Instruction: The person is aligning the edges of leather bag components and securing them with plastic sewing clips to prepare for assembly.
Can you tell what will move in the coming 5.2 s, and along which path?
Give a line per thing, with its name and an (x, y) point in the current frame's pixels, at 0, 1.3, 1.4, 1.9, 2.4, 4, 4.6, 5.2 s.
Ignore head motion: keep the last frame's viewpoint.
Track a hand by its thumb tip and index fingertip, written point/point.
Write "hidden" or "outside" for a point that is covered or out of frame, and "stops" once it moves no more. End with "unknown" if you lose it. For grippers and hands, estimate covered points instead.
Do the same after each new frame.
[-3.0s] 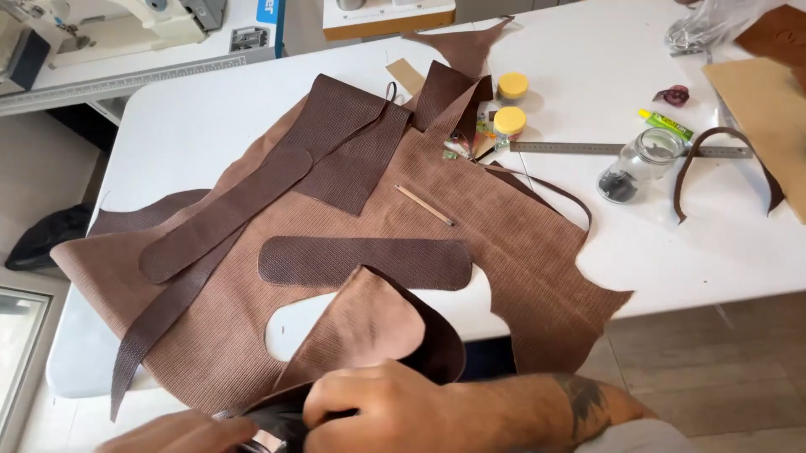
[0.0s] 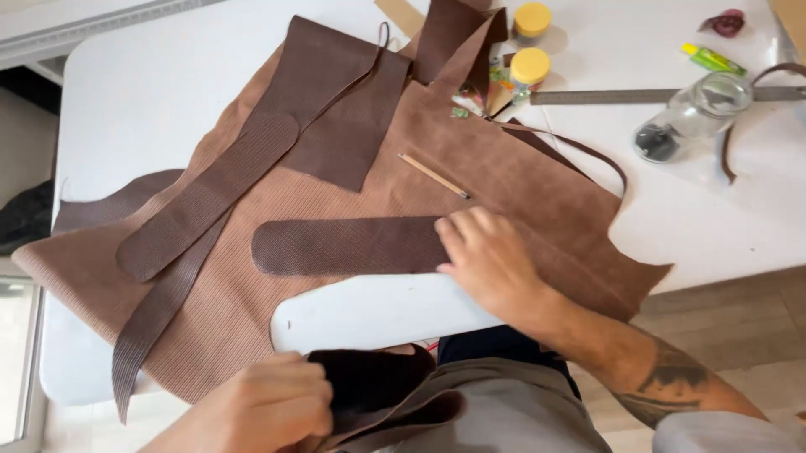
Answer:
brown leather bag body: (378, 396) outside outside (305, 334) (409, 310) (414, 284) (394, 299) (377, 286)
dark brown rounded leather strip: (365, 245) outside (324, 416) (396, 253) (453, 196) (651, 339) (427, 269) (382, 251)
left hand: (319, 430)/(281, 442) (171, 342)/(102, 420) (204, 267)/(132, 368) (333, 178)/(255, 191) (316, 163)/(290, 177) (353, 220)/(382, 151) (333, 226)/(369, 169) (326, 179)/(352, 161)
right hand: (435, 277)/(433, 234) outside (256, 379)/(266, 374) (339, 207)/(341, 203) (380, 82)/(391, 91) (622, 99)/(592, 102) (386, 168)/(412, 171) (390, 167)/(396, 178)

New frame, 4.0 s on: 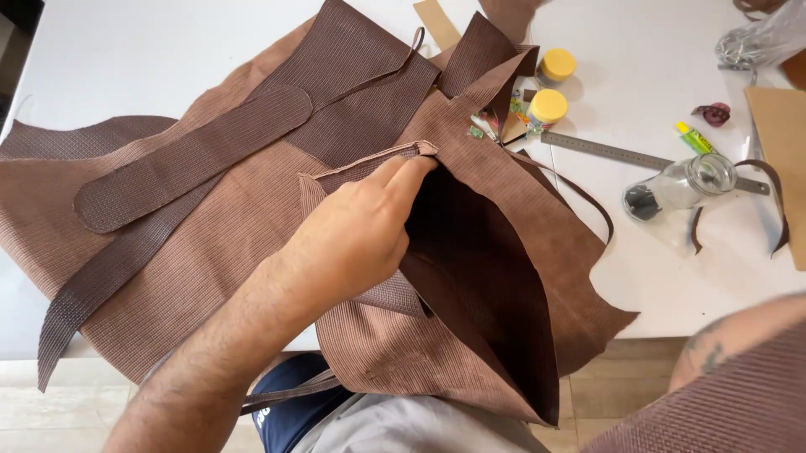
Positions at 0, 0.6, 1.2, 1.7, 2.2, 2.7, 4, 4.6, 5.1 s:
brown leather bag body: (435, 302) (417, 314) (401, 298) (405, 303) (416, 291) (425, 287) (430, 287) (472, 284) (453, 282)
dark brown rounded leather strip: (730, 409) (455, 289) (410, 262) (410, 262) (417, 246) (415, 243) (412, 248) (434, 244) (427, 244)
left hand: (384, 225)/(429, 162) (366, 227)/(417, 178) (373, 178)/(405, 167) (404, 202)/(400, 178) (412, 179)/(395, 183) (423, 169)/(408, 171) (429, 168)/(444, 154) (434, 171)/(442, 172) (429, 177)/(437, 169)
right hand: (777, 185)/(730, 178) (439, 181)/(456, 189) (435, 180)/(434, 191) (446, 195)/(438, 193) (457, 188)/(454, 191) (452, 184)/(464, 193) (453, 182)/(460, 176) (464, 194)/(460, 184) (552, 122)/(554, 135)

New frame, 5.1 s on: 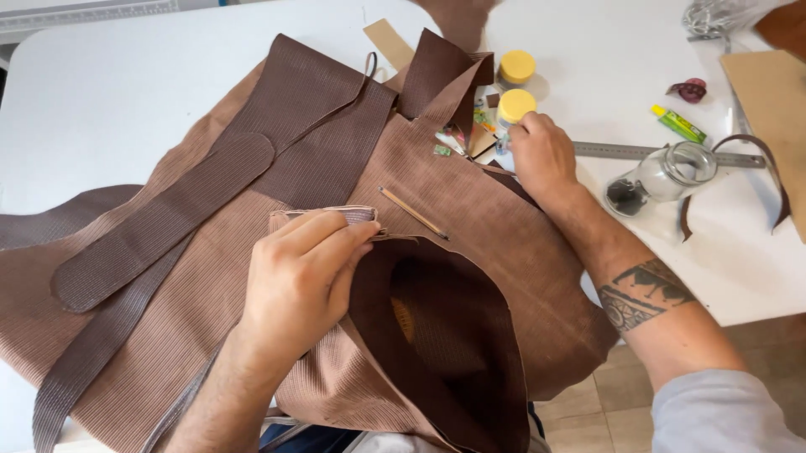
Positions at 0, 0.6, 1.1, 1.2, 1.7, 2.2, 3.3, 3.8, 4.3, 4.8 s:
brown leather bag body: (403, 346) (391, 353) (366, 357) (367, 351) (407, 354) (418, 354) (416, 348) (401, 350) (391, 355) (386, 350)
dark brown rounded leather strip: (371, 308) (368, 312) (362, 322) (360, 317) (370, 328) (383, 329) (382, 316) (383, 321) (379, 320) (386, 288)
green sewing clip: hidden (415, 235) (370, 241) (374, 240) (362, 249) (380, 246) (397, 236) (413, 225) hidden hidden
blue sewing clip: hidden hidden hidden hidden (503, 145) (478, 175) (418, 231) (429, 221) hidden hidden
green sewing clip: (442, 150) (442, 150) (442, 150) (442, 150) (442, 150) (442, 150) (442, 150) (444, 136) (404, 240) (400, 277)
left hand: (364, 237)/(373, 225) (361, 239)/(371, 228) (356, 236)/(365, 237) (351, 235)/(360, 233) (340, 251)/(359, 233) (395, 250)/(376, 239) (344, 252)/(346, 247) (364, 244)/(364, 234) (369, 246)/(367, 241) (377, 338)/(377, 304)
right hand: (517, 131)/(521, 143) (412, 230)/(428, 238) (375, 224)/(390, 244) (372, 252)/(380, 231) (506, 151)/(503, 135) (478, 181)/(493, 181) (478, 145)/(460, 141) (447, 157)/(452, 156) (399, 233)/(434, 246) (368, 252)/(387, 242)

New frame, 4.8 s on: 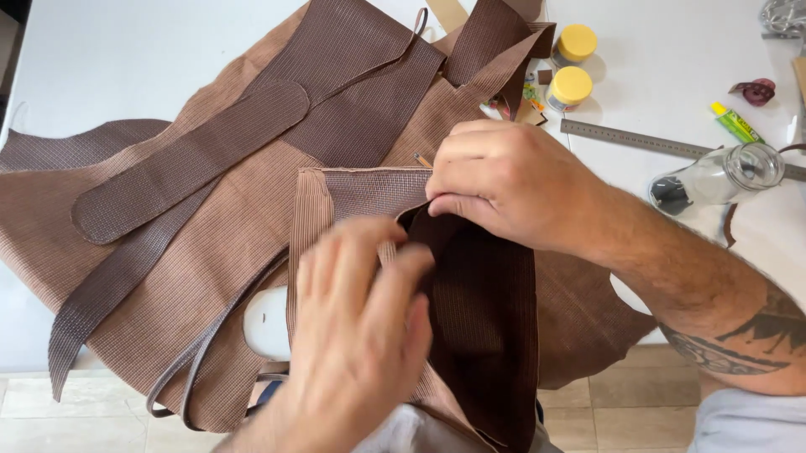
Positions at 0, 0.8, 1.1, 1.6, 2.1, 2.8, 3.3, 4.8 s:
brown leather bag body: (428, 308) (337, 381) (309, 346) (371, 327) (363, 328) (363, 328) (374, 333) (379, 322)
dark brown rounded leather strip: (435, 245) (335, 351) hidden hidden hidden hidden hidden hidden
green sewing clip: (457, 234) (443, 297) (486, 367) hidden hidden hidden hidden (536, 376)
left hand: (421, 295)/(425, 260) (178, 391)/(243, 312) (416, 359)/(396, 360) (456, 379)/(457, 375) (457, 399)/(472, 362) (471, 359)/(455, 356) (459, 377)/(465, 374) (496, 342)/(496, 356)
right hand: (418, 206)/(439, 199) (381, 307)/(403, 308) (433, 359)/(450, 349) (487, 369)/(488, 349) (486, 371)/(493, 360) (489, 369)/(498, 351) (495, 365)/(507, 348) (507, 364)/(514, 352)

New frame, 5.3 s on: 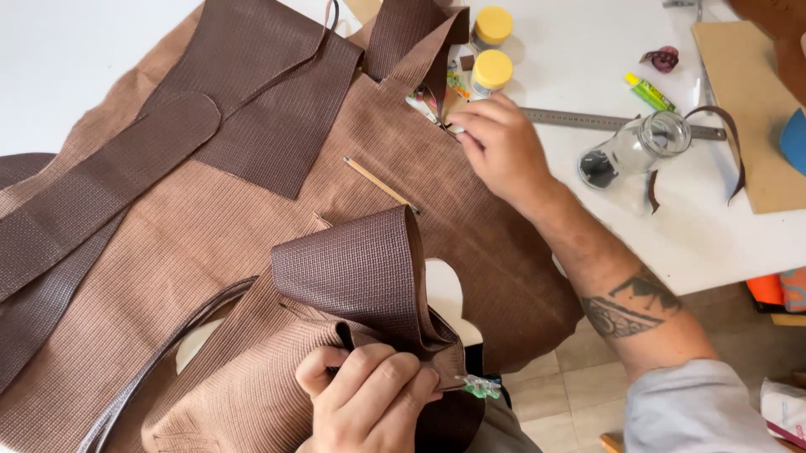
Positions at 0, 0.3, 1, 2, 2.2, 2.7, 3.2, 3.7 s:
brown leather bag body: (315, 359) (302, 363) (306, 356) (309, 355) (304, 364) (318, 373) (270, 416) (192, 371)
dark brown rounded leather strip: hidden hidden hidden hidden hidden hidden (454, 387) (382, 329)
green sewing clip: (489, 389) (483, 391) (484, 382) hidden hidden hidden (544, 346) (497, 315)
blue sewing clip: (494, 380) (492, 379) (489, 377) hidden hidden hidden (556, 376) (497, 355)
green sewing clip: (474, 385) (469, 387) (470, 377) (483, 368) hidden hidden hidden (475, 300)
pink sewing clip: hidden hidden hidden (482, 350) (462, 360) (468, 325) (473, 290) (479, 255)
small jar with yellow lid: (491, 73) (499, 69) (512, 62) stops
left hand: (432, 369)/(431, 386) (421, 367)/(426, 384) (428, 367)/(423, 370) (431, 346)/(430, 359) (438, 354)/(436, 350) (425, 430)/(422, 433) unknown
right hand: (460, 130)/(449, 118) (479, 92)/(455, 83) (408, 101)/(432, 85) (489, 346)/(514, 362) (471, 352)/(485, 369) (464, 362)/(459, 350) (453, 321)/(459, 323) (421, 284)/(436, 299)

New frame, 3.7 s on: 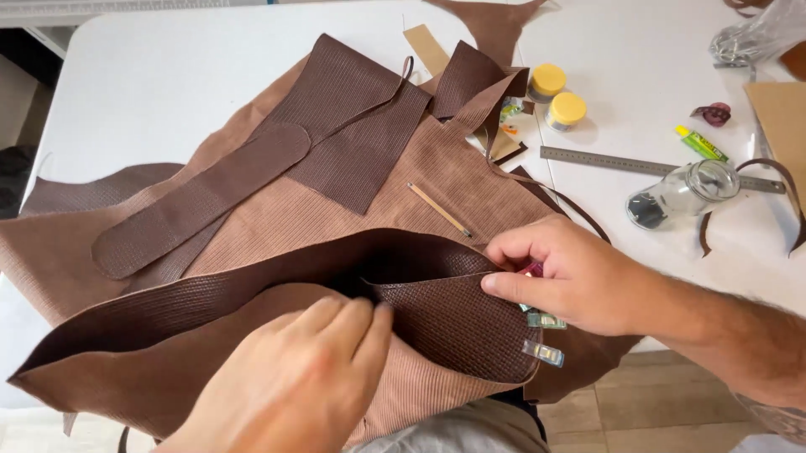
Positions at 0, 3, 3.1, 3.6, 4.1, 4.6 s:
brown leather bag body: (302, 333) hidden hidden (383, 364) (360, 385) (370, 386)
dark brown rounded leather strip: (447, 321) hidden hidden hidden hidden (438, 389)
green sewing clip: (545, 320) hidden hidden (568, 436) (570, 414) (572, 393)
blue sewing clip: (544, 354) hidden hidden (550, 452) outside (560, 419)
green sewing clip: (526, 306) hidden hidden (564, 412) hidden hidden
pink sewing clip: (531, 268) hidden hidden (553, 394) hidden hidden
orange sewing clip: (509, 130) hidden (514, 126) (546, 366) hidden hidden
right hand: (481, 288)/(492, 303) (511, 128)/(513, 123) (517, 122)/(520, 121) (551, 374)/(574, 386) (499, 394)/(492, 375) (481, 352)/(497, 343)

